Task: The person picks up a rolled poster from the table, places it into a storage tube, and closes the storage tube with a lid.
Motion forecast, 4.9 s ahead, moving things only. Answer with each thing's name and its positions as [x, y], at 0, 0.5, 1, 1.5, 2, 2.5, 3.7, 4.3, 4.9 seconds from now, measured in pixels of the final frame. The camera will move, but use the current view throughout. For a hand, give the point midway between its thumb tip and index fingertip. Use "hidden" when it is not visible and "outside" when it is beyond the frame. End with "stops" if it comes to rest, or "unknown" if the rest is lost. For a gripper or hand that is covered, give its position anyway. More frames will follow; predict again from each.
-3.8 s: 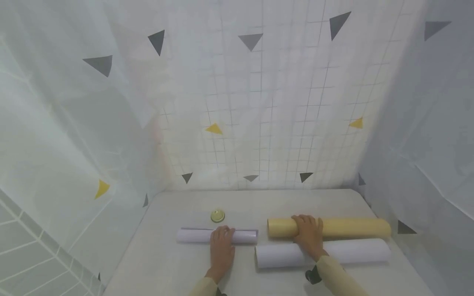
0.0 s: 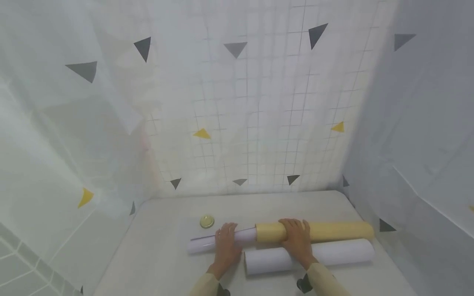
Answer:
rolled white poster: [227, 240] [228, 239] [238, 237] [243, 237] [243, 236] [244, 235] [248, 235] [249, 235] [253, 235]
left hand: [243, 237] [228, 241] [240, 238] [244, 237] [236, 235] [222, 236] [243, 234] [248, 235] [253, 230]

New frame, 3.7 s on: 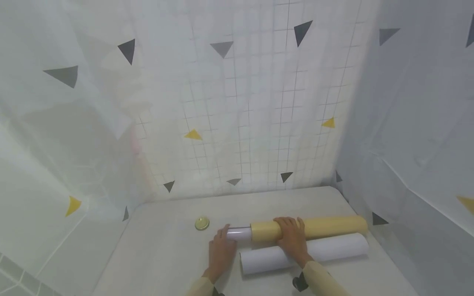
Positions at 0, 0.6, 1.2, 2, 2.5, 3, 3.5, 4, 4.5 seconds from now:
round gold lid: [201, 223] [201, 223] [201, 223] [201, 223] [201, 223] [201, 223] [202, 224] [206, 226] [212, 234]
left hand: [237, 233] [242, 234] [247, 229] [259, 231] [254, 232] [225, 233] [218, 236] [218, 238] [220, 241]

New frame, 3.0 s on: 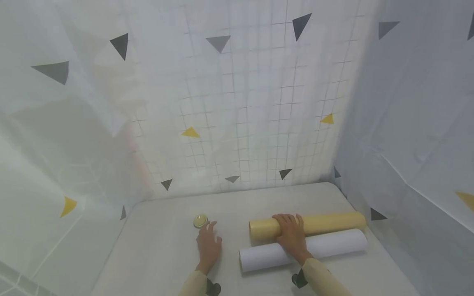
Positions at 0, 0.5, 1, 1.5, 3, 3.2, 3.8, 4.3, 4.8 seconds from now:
round gold lid: [201, 221] [200, 221] [204, 224] [210, 232] [218, 240] [220, 239] [222, 237] [228, 234] [236, 232]
left hand: [223, 230] [216, 233] [216, 235] [218, 238] [223, 239] [226, 237] [230, 234] [237, 229] [243, 221]

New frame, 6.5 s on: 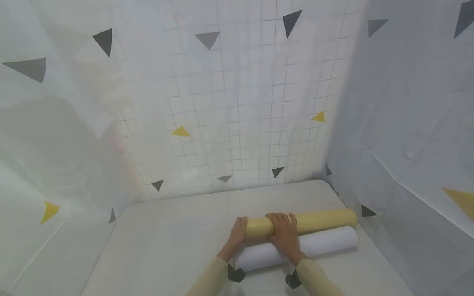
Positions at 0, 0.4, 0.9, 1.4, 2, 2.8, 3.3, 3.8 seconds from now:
yellow cardboard storage tube: [299, 224] [299, 223] [299, 223] [299, 223] [299, 223] [292, 223] [283, 225] [284, 225]
left hand: [251, 219] [254, 219] [256, 219] [256, 218] [256, 219] [252, 227] [245, 231] [240, 222]

